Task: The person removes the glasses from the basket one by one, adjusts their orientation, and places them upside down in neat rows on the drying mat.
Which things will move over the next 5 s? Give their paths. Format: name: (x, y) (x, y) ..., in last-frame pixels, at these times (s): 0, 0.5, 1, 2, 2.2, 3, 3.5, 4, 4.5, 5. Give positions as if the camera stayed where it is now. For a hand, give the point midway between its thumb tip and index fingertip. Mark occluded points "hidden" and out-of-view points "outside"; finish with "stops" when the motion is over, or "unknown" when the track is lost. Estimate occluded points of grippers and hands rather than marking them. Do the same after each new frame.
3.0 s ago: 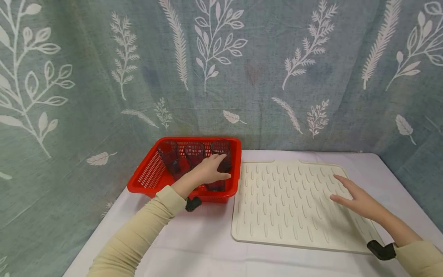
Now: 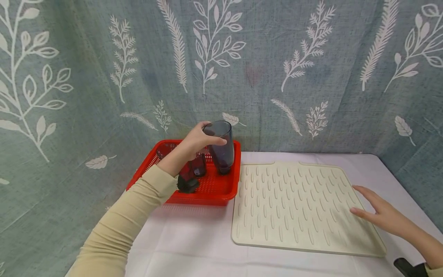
smoky blue drinking glass: (220, 144) (235, 140) (253, 150) (272, 167) (275, 167) (282, 171) (286, 171) (288, 172) (290, 171) (291, 173)
left hand: (210, 131) (222, 126) (238, 137) (254, 156) (256, 158) (259, 161) (262, 162) (264, 164) stops
right hand: (343, 196) (336, 192) (325, 188) (307, 181) (303, 181) (295, 175) (293, 175) (291, 176) (293, 176) (295, 177)

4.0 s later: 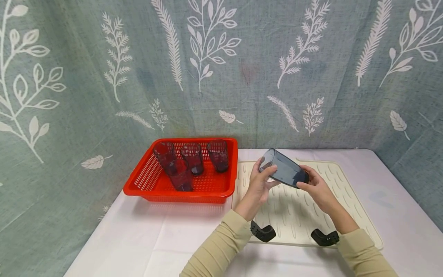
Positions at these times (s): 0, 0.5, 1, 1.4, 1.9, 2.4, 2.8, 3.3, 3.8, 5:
smoky blue drinking glass: (284, 168) (286, 168) (288, 170) (290, 168) (299, 165) (311, 158) (319, 156) (328, 156) (330, 155) (330, 162)
left hand: (260, 161) (263, 161) (263, 162) (261, 164) (259, 170) (261, 175) (261, 178) (258, 181) (257, 174) (220, 147)
right hand: (288, 173) (290, 173) (292, 174) (294, 172) (303, 166) (315, 155) (323, 152) (331, 146) (333, 143) (325, 151)

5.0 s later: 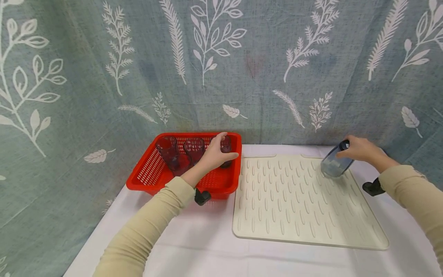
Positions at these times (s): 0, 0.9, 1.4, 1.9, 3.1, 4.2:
smoky blue drinking glass: (224, 151) (224, 151) (224, 151) (223, 151) (223, 151) (220, 134)
left hand: (224, 143) (210, 140) (209, 140) (211, 140) (213, 142) (210, 124)

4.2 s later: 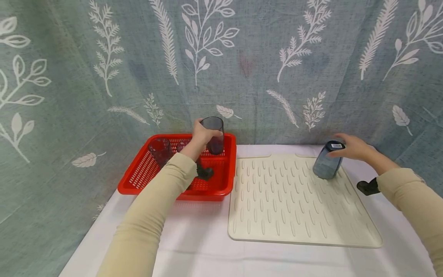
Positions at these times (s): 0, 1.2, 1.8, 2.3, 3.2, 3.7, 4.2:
smoky blue drinking glass: (213, 135) (228, 124) (246, 137) (259, 148) (272, 159) (281, 164) (285, 168)
left hand: (204, 125) (213, 117) (224, 131) (234, 142) (245, 154) (252, 159) (255, 163)
right hand: (323, 145) (336, 148) (335, 155) (329, 156) (307, 160) (294, 164) (291, 167)

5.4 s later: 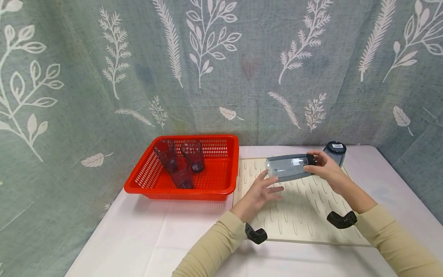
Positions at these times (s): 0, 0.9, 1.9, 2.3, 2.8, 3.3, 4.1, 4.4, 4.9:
smoky blue drinking glass: (291, 167) (297, 159) (295, 157) (295, 157) (296, 157) (297, 159) (292, 161) stops
left hand: (263, 174) (257, 175) (247, 161) (236, 152) (214, 139) (185, 141) (170, 156) (173, 160) (173, 164)
right hand: (296, 160) (298, 147) (293, 144) (292, 144) (291, 146) (289, 149) (282, 151) stops

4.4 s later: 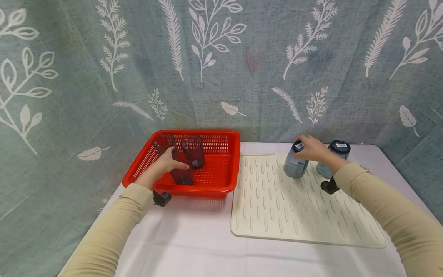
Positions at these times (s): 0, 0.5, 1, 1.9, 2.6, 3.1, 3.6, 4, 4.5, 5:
smoky blue drinking glass: (181, 169) (181, 169) (179, 165) (188, 151) (213, 141) (237, 144) (256, 152) (272, 161) (279, 169) (282, 174)
left hand: (173, 155) (173, 160) (171, 155) (177, 139) (198, 130) (215, 135) (227, 143) (243, 156) (249, 163) (251, 168)
right hand: (285, 148) (285, 147) (286, 146) (287, 145) (276, 149) (276, 154) (278, 155) (282, 158) (286, 164) (288, 170)

